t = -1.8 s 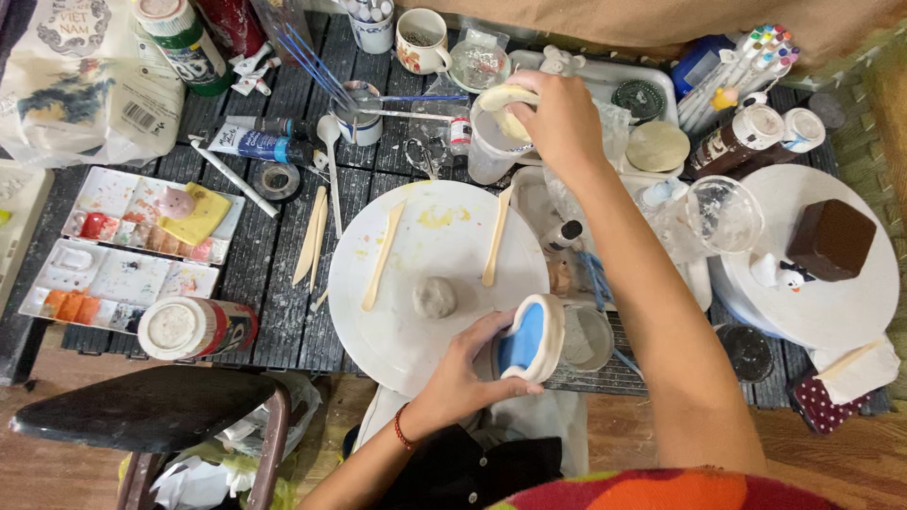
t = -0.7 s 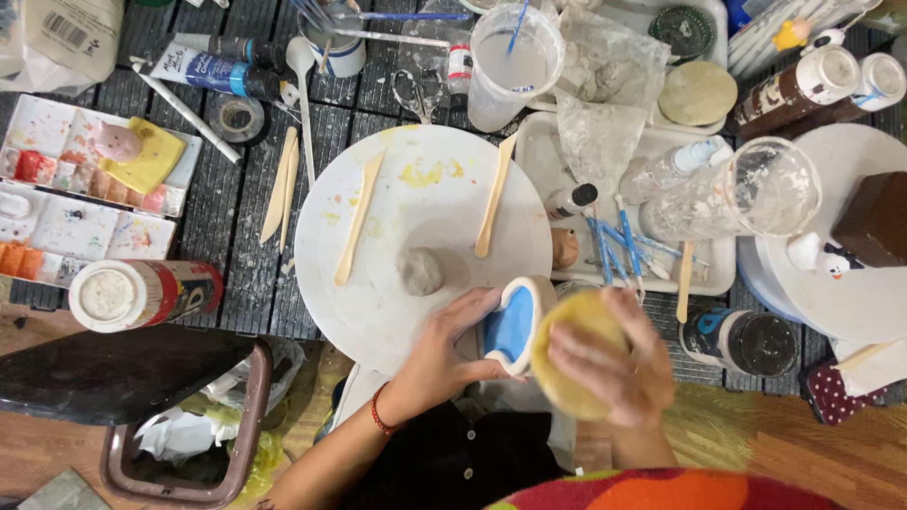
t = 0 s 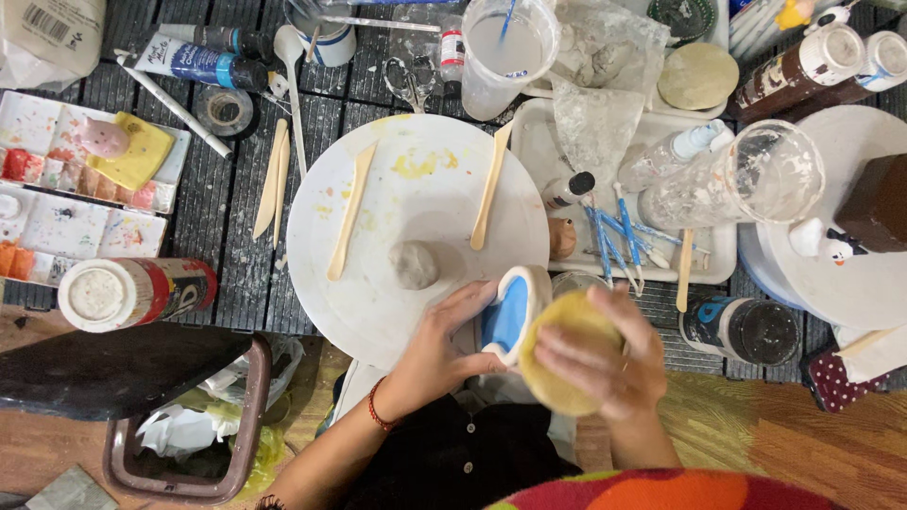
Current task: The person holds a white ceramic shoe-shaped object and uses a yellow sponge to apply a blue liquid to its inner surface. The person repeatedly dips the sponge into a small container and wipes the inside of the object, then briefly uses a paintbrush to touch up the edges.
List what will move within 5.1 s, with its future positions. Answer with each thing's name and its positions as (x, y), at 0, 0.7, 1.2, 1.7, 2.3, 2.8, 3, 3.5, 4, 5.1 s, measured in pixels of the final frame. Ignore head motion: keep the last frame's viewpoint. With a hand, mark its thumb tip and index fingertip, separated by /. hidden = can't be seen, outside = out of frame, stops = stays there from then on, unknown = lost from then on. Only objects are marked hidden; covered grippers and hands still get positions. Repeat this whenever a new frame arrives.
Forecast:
white ceramic dish with blue interior: (514, 315) (515, 311) (526, 323) (525, 332) (515, 313) (515, 322) (513, 304) (521, 328) (512, 306) (529, 322)
round yellow sponge: (571, 351) (568, 358) (593, 345) (590, 298) (563, 368) (577, 306) (556, 359) (575, 288) (563, 338) (608, 335)
left hand: (510, 372)/(500, 283) (512, 368)/(499, 283) (526, 369)/(516, 287) (516, 379)/(515, 296) (513, 367)/(502, 285) (519, 375)/(510, 291) (515, 362)/(504, 290) (519, 376)/(510, 295) (515, 366)/(501, 284) (531, 379)/(521, 287)
right hand: (525, 353)/(548, 341) (528, 346)/(546, 340) (554, 362)/(571, 342) (556, 318)/(568, 287) (521, 363)/(535, 367) (548, 350)/(556, 299) (513, 361)/(524, 361) (556, 300)/(556, 268) (518, 346)/(537, 345) (590, 361)/(618, 298)

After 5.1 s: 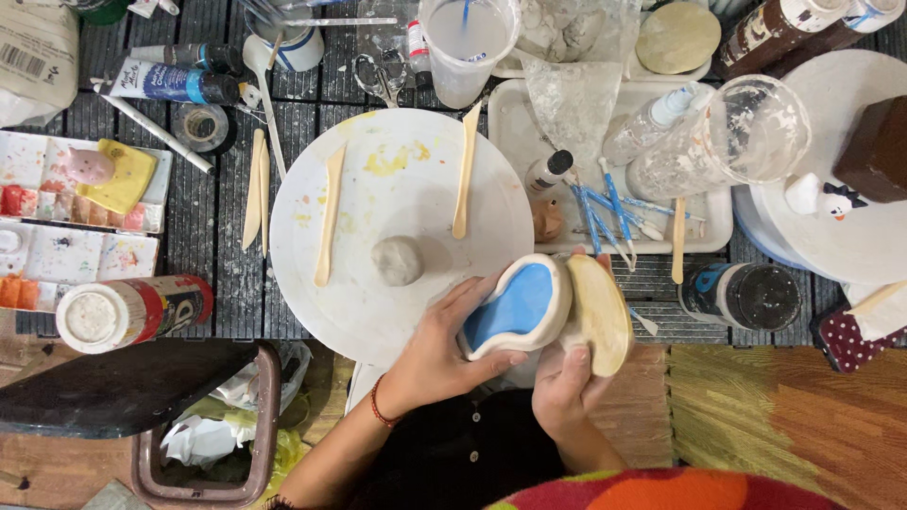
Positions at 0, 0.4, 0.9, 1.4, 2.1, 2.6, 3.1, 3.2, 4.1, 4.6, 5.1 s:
white ceramic dish with blue interior: (516, 306) (518, 303) (499, 271) (502, 274) (498, 267) (492, 263) stops
round yellow sponge: (597, 313) (596, 288) (530, 325) (558, 320) (517, 340) (540, 305) (534, 349) (554, 337) (556, 292) (511, 350) (524, 315)
left hand: (521, 364)/(505, 271) (508, 371)/(496, 271) (498, 339)/(476, 249) (507, 349)/(476, 246) (468, 313)/(471, 247) (484, 308)/(471, 244) (482, 302)/(471, 243) (484, 303)/(473, 243) (480, 303)/(473, 248) (479, 300)/(477, 246) (472, 297)/(475, 247)
right hand: (578, 341)/(606, 274) (581, 318)/(606, 268) (514, 342)/(520, 309) (536, 345)/(549, 308) (523, 362)/(515, 321) (513, 321)/(544, 290) (540, 365)/(534, 337) (541, 347)/(547, 319) (540, 317)/(560, 277) (517, 365)/(510, 345) (518, 342)/(523, 300)

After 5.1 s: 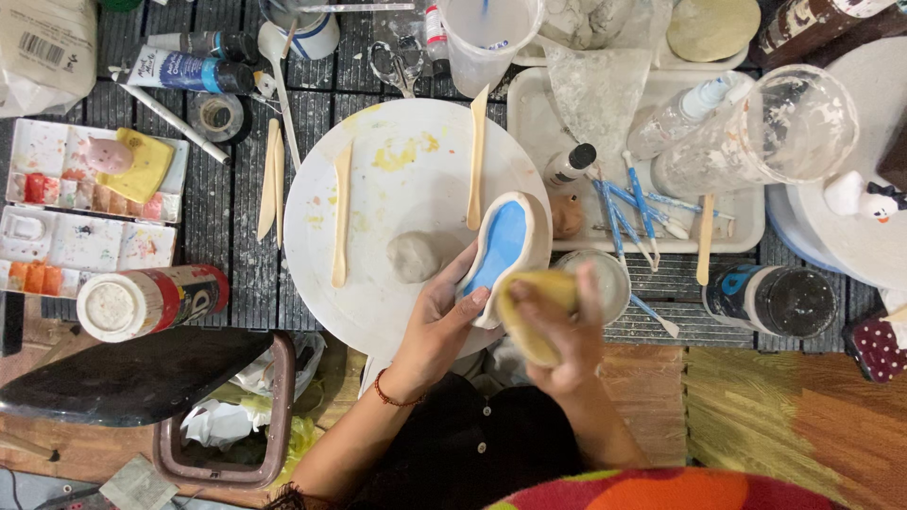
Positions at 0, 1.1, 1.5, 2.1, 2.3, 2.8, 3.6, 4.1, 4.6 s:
round yellow sponge: (536, 313) (517, 356) (567, 278) (594, 317) (581, 253) (517, 342) (505, 364) (520, 336) (579, 325)
right hand: (528, 341)/(535, 298) (536, 374)/(519, 346) (555, 296)/(559, 262) (614, 340)/(623, 311) (575, 277)/(574, 241) (514, 378)/(517, 335) (490, 376)/(493, 353) (517, 358)/(524, 326) (563, 343)/(583, 317)

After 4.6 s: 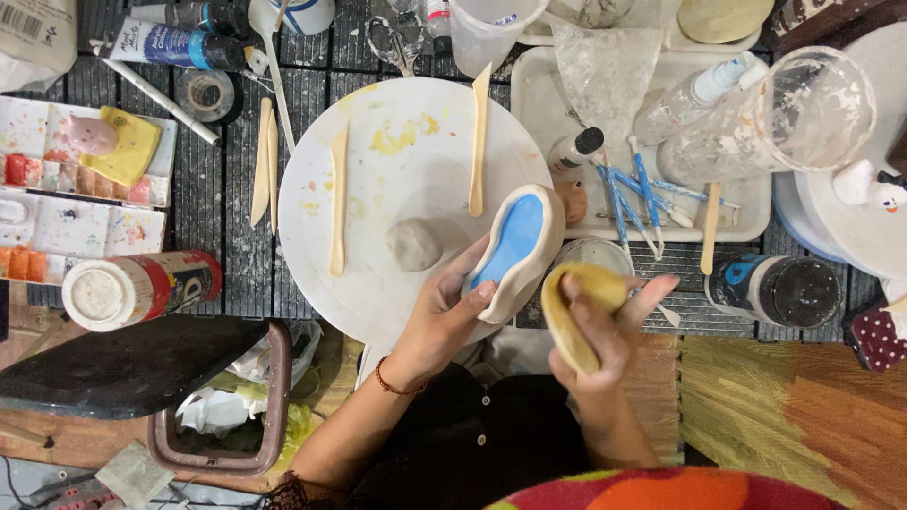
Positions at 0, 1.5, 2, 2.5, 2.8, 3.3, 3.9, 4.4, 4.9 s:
white ceramic dish with blue interior: (514, 249) (517, 270) (529, 275) (516, 273) (493, 261) (488, 252) (498, 258) (484, 263) (485, 246)
round yellow sponge: (581, 310) (634, 316) (628, 329) (610, 333) (567, 335) (528, 336) (580, 325) (517, 377) (602, 356)
left hand: (492, 286)/(495, 236) (455, 250)/(514, 238) (459, 244)/(533, 224) (465, 220)/(522, 182) (439, 199)/(478, 152) (430, 205)/(467, 176) (450, 178)/(517, 173) (423, 189)/(498, 198) (418, 180)/(508, 171)
right hand: (564, 328)/(585, 302) (635, 339)/(652, 281) (631, 352)/(656, 300) (609, 356)/(618, 307) (557, 369)/(576, 319) (512, 361)/(526, 334) (563, 344)/(575, 317) (471, 365)/(498, 382) (585, 381)/(609, 329)

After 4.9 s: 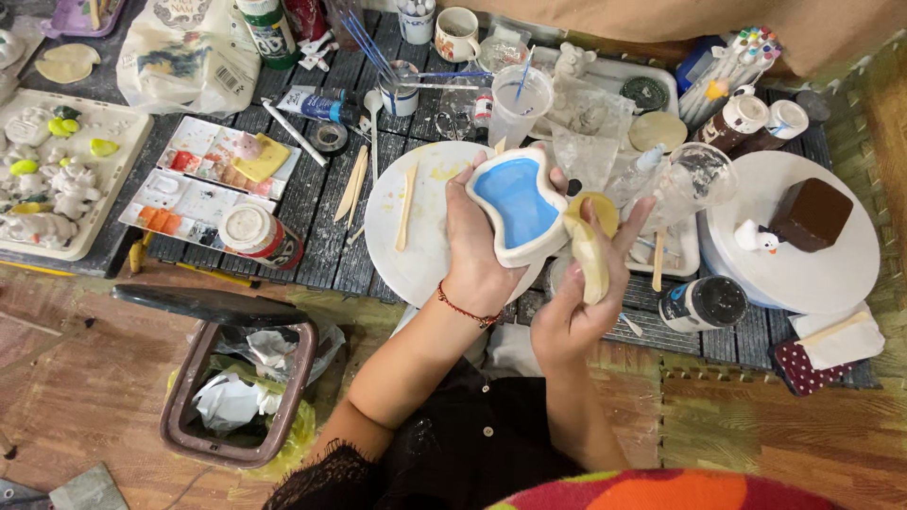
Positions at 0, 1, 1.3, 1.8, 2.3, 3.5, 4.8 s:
white ceramic dish with blue interior: (517, 205) (510, 182) (519, 180) (529, 193) stops
round yellow sponge: (591, 244) (568, 260) (525, 282) (595, 250) (525, 291) (574, 270) (517, 316)
left hand: (479, 162)/(537, 150) (479, 127)/(535, 119) (482, 131)/(542, 128) (494, 143)/(559, 131) (495, 141)/(557, 128) (497, 135)/(561, 125) (505, 141)/(568, 134)
right hand: (580, 263)/(595, 225) (543, 294)/(554, 254) (499, 294)/(517, 276) (590, 261)/(605, 235) (487, 293)/(509, 291) (551, 278)/(560, 262) (526, 334)/(514, 301)

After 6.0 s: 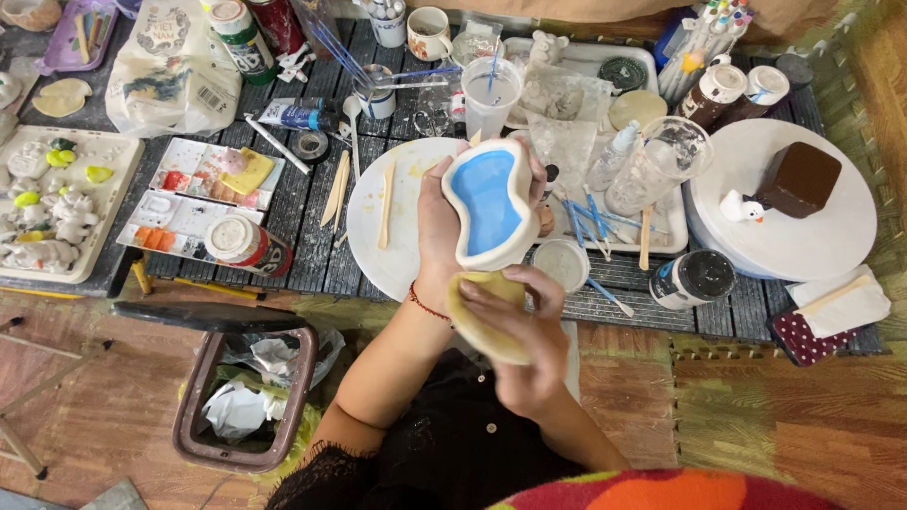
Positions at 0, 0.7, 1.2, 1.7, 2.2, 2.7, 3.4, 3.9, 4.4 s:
white ceramic dish with blue interior: (490, 203) (484, 201) (534, 219) (521, 225) (524, 219) (505, 208) (506, 211) (503, 221) (503, 226)
round yellow sponge: (488, 315) (629, 241) (685, 196) (690, 241) (589, 259) (503, 298) (522, 276) (599, 310) (591, 230)
left hand: (458, 149)/(522, 139) (397, 171)/(416, 112) (448, 204)/(506, 154) (439, 197)/(498, 157) (448, 195)/(503, 159) (430, 189)/(485, 152) (430, 191)/(483, 156) (430, 188)/(474, 156) (409, 190)/(458, 156)
right hand: (490, 339)/(474, 305) (661, 272)/(606, 200) (720, 224)/(663, 162) (693, 270)/(718, 220) (571, 278)/(613, 233) (502, 311)/(505, 274) (527, 288)/(520, 253) (593, 336)/(584, 283) (567, 256)/(590, 211)

